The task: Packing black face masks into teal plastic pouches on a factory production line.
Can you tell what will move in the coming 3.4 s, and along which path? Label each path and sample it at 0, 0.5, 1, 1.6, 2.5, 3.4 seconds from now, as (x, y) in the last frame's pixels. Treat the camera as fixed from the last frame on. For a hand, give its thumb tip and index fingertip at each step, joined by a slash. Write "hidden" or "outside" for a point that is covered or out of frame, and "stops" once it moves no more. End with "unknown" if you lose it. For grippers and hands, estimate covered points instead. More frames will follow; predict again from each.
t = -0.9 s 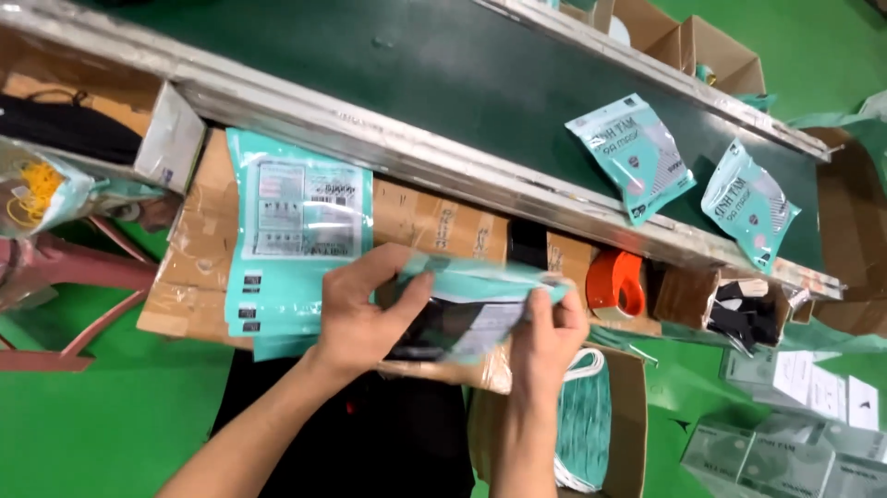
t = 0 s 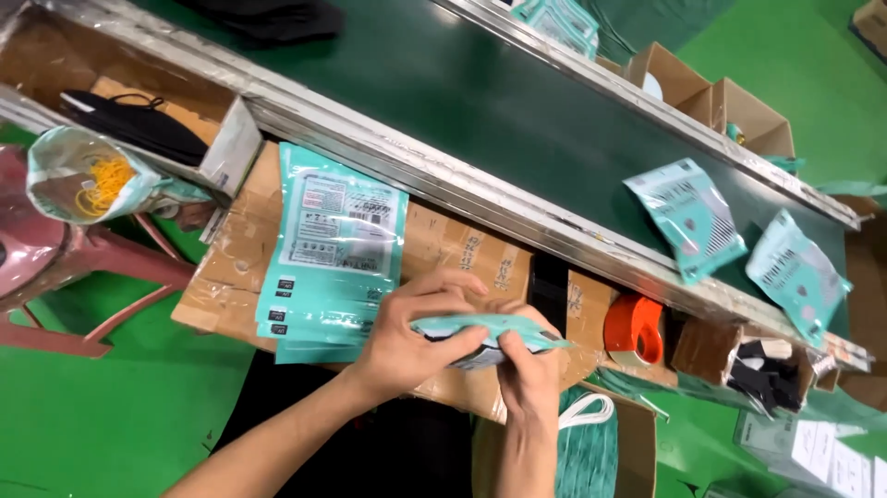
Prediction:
filled teal mask pouch: (485, 336) (698, 210) stops
stack of black face masks: (270, 18) (351, 48) (556, 315) (510, 331) (367, 301) (454, 342)
teal plastic pouch with printed label: (340, 235) (340, 235) (340, 235) (340, 235) (332, 217) (446, 255)
left hand: (481, 333)/(478, 321) (410, 112)/(389, 10) (520, 322)/(553, 290) (485, 367)/(483, 278) (341, 262)/(346, 256) (447, 329)/(446, 325)
right hand: (514, 340)/(510, 334) (570, 249)/(610, 216) (524, 320)/(542, 275) (482, 349)/(538, 302) (405, 285)/(401, 255) (477, 317)/(491, 297)

